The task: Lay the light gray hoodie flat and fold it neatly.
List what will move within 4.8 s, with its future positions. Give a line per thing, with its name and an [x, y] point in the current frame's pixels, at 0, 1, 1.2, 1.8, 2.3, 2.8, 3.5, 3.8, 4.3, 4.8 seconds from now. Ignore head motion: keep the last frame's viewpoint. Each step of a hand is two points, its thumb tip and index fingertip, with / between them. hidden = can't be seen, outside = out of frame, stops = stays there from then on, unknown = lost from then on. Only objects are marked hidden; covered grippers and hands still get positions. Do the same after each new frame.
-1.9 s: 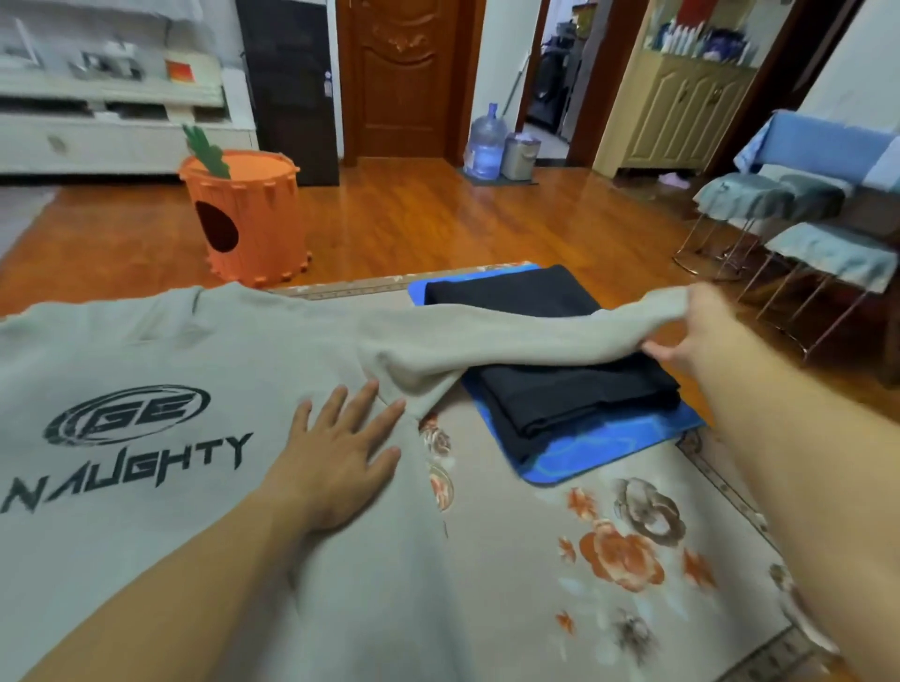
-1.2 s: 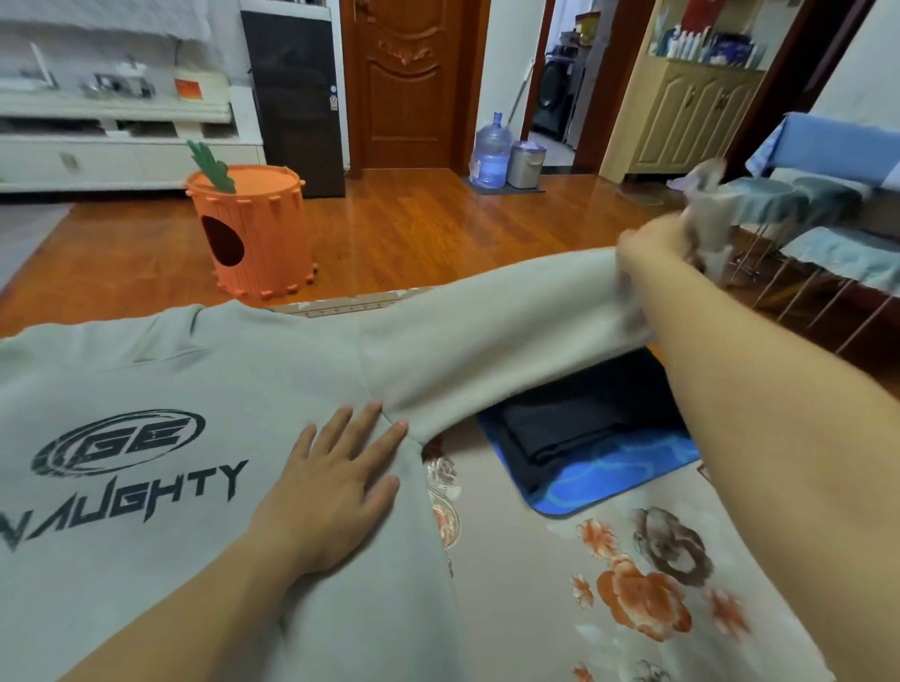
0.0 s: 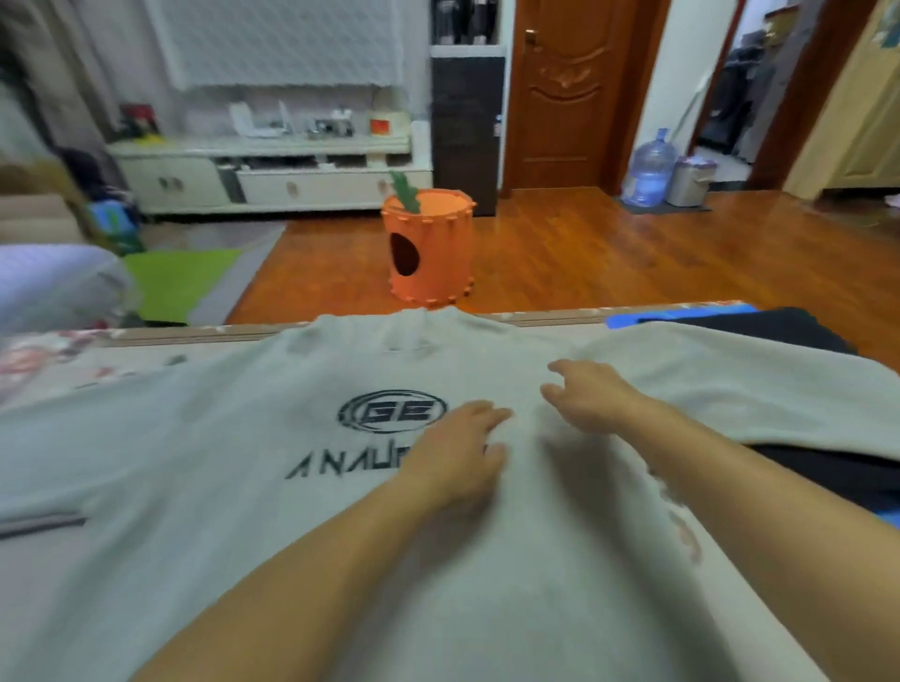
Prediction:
light gray hoodie: [387, 485] [405, 505] [407, 506] [371, 480] [392, 492] [358, 475] [388, 493] [403, 493] [364, 492] [351, 643]
left hand: [505, 446]/[508, 410] [287, 386]/[281, 361] [286, 386]/[280, 362] [285, 386]/[281, 364] [282, 385]/[280, 362] [283, 385]/[280, 360] [351, 393]/[357, 361] [424, 365]/[414, 335] [307, 325]/[322, 278] [270, 601]/[257, 500]
right hand: [546, 380]/[552, 361] [391, 313]/[412, 310] [411, 312]/[414, 312] [486, 284]/[477, 298] [366, 297]/[381, 291] [411, 241]/[417, 258] [515, 381]/[532, 333] [515, 390]/[524, 343] [491, 339]/[476, 296] [495, 544]/[475, 489]

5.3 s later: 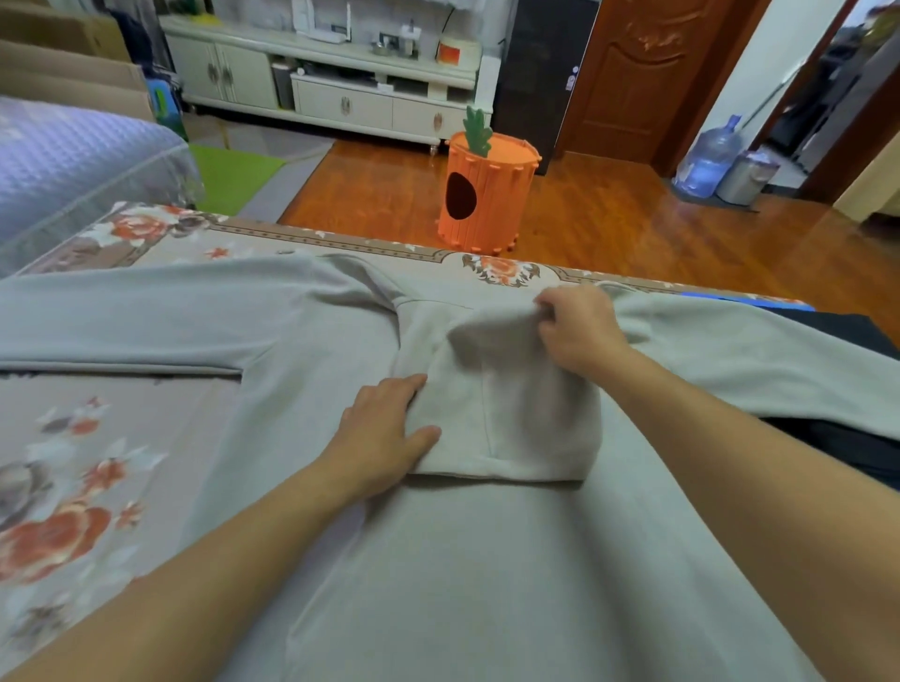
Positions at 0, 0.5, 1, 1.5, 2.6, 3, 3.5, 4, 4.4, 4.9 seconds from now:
light gray hoodie: [485, 499] [500, 498] [484, 493] [501, 475] [504, 416] [496, 407] [499, 416] [500, 440] [494, 437] [490, 424]
left hand: [435, 426]/[420, 370] [418, 428]/[431, 417] [415, 390]/[414, 397] [389, 297]/[390, 300] [447, 162]/[440, 166] [394, 291]/[404, 287] [395, 258]/[414, 273] [363, 404]/[368, 393] [400, 331]/[402, 323] [461, 360]/[449, 330]
right hand: [554, 319]/[540, 309] [642, 466]/[638, 406] [527, 404]/[512, 372] [617, 250]/[611, 267] [638, 175]/[628, 184] [623, 302]/[611, 308] [646, 267]/[613, 270] [645, 436]/[629, 424] [577, 349]/[579, 357] [581, 327]/[599, 337]

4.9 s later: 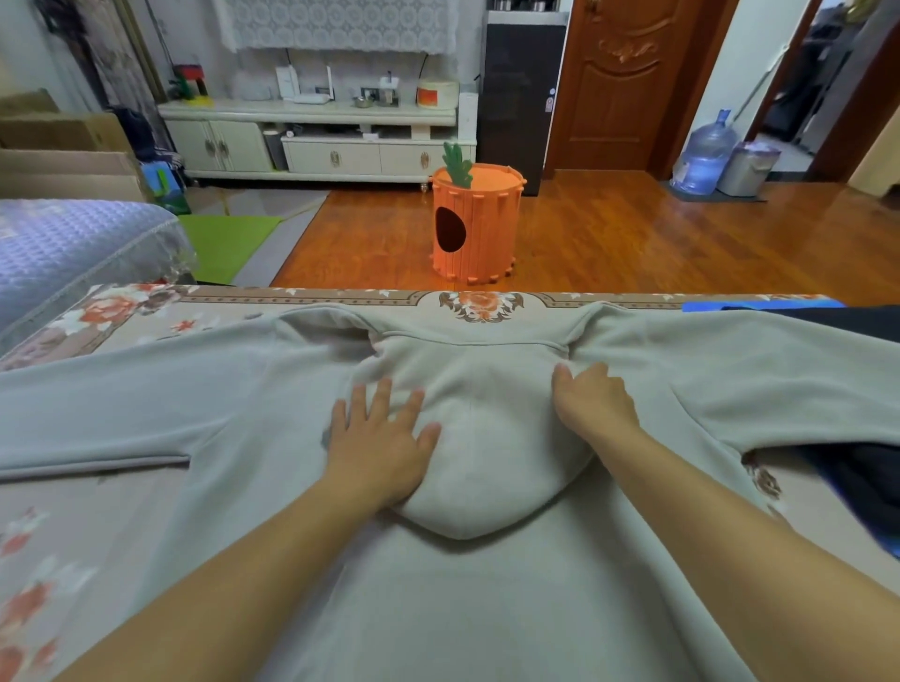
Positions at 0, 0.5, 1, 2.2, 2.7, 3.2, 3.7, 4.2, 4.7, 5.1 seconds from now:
light gray hoodie: [475, 485] [475, 489] [477, 486] [467, 488] [467, 489] [471, 495] [458, 495] [463, 486] [443, 491] [443, 491]
left hand: [433, 417]/[420, 382] [420, 422]/[410, 382] [420, 420]/[410, 381] [363, 317]/[358, 293] [432, 350]/[419, 339] [480, 441]/[473, 396] [376, 448]/[361, 403] [343, 371]/[337, 358] [122, 469]/[116, 438] outside
right hand: [565, 362]/[589, 370] [558, 382]/[547, 358] [531, 361]/[537, 378] [566, 333]/[545, 315] [482, 359]/[496, 331] [493, 350]/[487, 336] [511, 441]/[526, 403] [570, 387]/[579, 390] [411, 423]/[425, 405] [84, 444]/[110, 391]

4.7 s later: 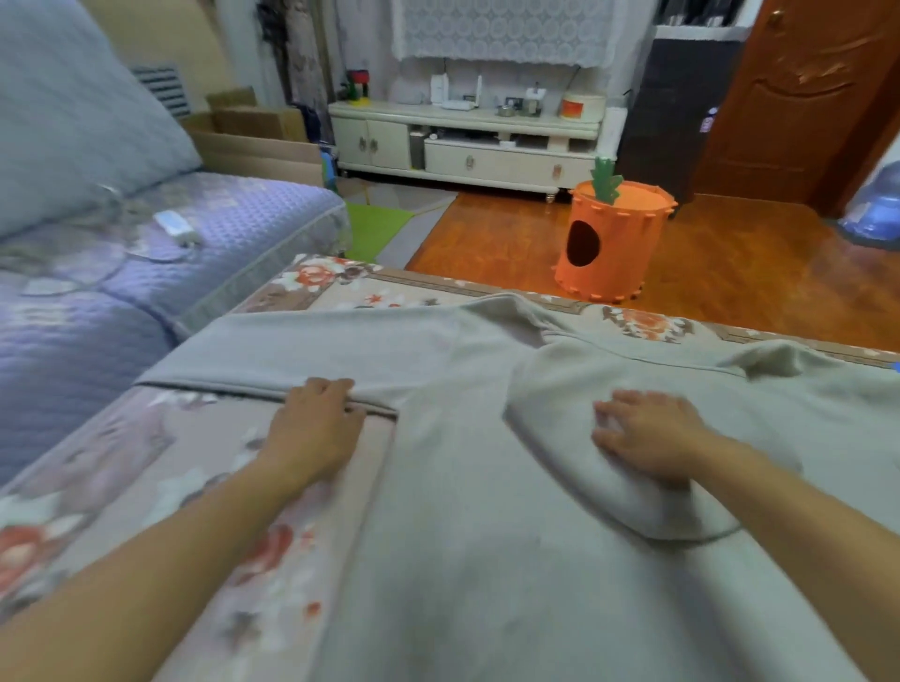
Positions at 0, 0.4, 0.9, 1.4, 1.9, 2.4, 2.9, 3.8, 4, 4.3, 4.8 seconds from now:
light gray hoodie: [619, 513] [619, 513] [511, 451] [518, 438] [597, 513] [626, 522] [624, 506] [664, 504] [715, 511] [715, 511] [771, 518]
left hand: [354, 408]/[345, 382] [225, 421]/[203, 412] [146, 347]/[162, 351] [154, 345]/[155, 351] [454, 217]/[450, 174] [429, 426]/[422, 372] [409, 412]/[442, 384] [501, 354]/[486, 333] [682, 398]/[654, 369] [818, 503]/[781, 445] [812, 501]/[777, 442]
right hand: [593, 426]/[598, 412] [332, 381]/[345, 343] [341, 396]/[351, 370] [364, 368]/[361, 357] [602, 271]/[549, 280] [751, 466]/[737, 452] [812, 535]/[809, 525] [676, 454]/[684, 414] [695, 458]/[686, 445] outside outside

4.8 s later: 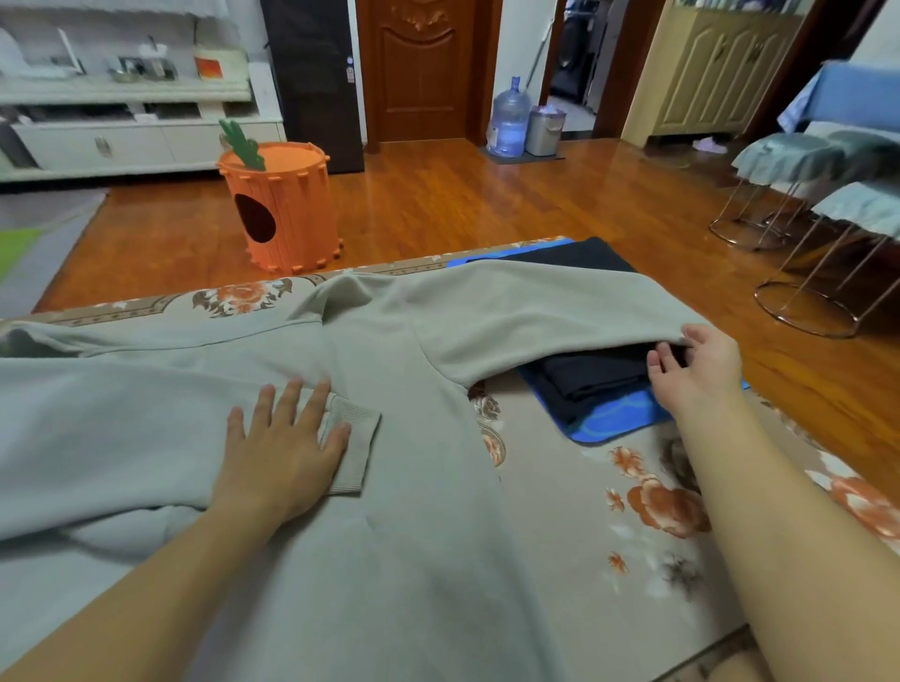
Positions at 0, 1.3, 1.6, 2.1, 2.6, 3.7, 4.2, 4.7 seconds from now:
light gray hoodie: [204, 485] [243, 518] [207, 520] [205, 505] [215, 507] [224, 513] [227, 526] [227, 526]
left hand: [340, 418]/[320, 375] [168, 471]/[180, 434] outside outside [78, 480]/[99, 453] [150, 480]/[149, 431] outside outside
right hand: [678, 327]/[678, 333] [441, 434]/[452, 374] [440, 428]/[458, 362] [436, 401]/[413, 348] [366, 368]/[359, 333] [189, 443]/[216, 401] [306, 507]/[321, 446] [363, 508]/[340, 502]

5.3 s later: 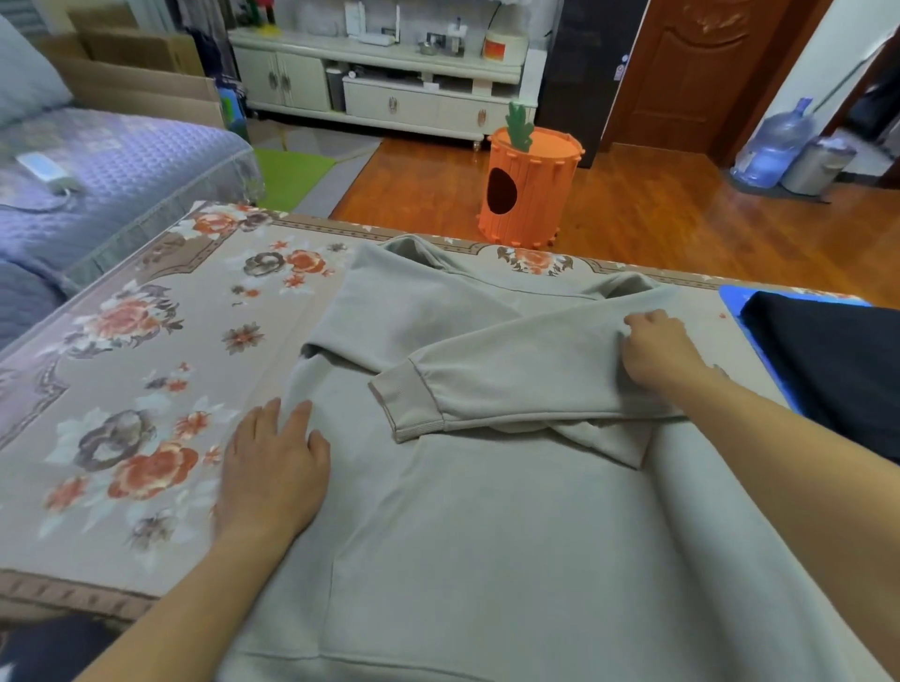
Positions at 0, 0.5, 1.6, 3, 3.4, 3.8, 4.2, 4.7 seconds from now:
light gray hoodie: [513, 429] [524, 446] [537, 431] [524, 437] [531, 429] [507, 418] [515, 426] [514, 423]
left hand: [310, 437]/[300, 407] [309, 432]/[297, 402] [442, 355]/[429, 329] [401, 413]/[385, 375] [329, 375]/[306, 379] [304, 367]/[304, 337] [451, 661]/[479, 553] [341, 598]/[430, 552]
right hand: [630, 336]/[632, 321] [510, 282]/[517, 282] [641, 328]/[653, 334] [554, 327]/[559, 322] [757, 406]/[766, 411] [744, 440]/[751, 401] [600, 587]/[579, 506] [698, 668]/[622, 574]

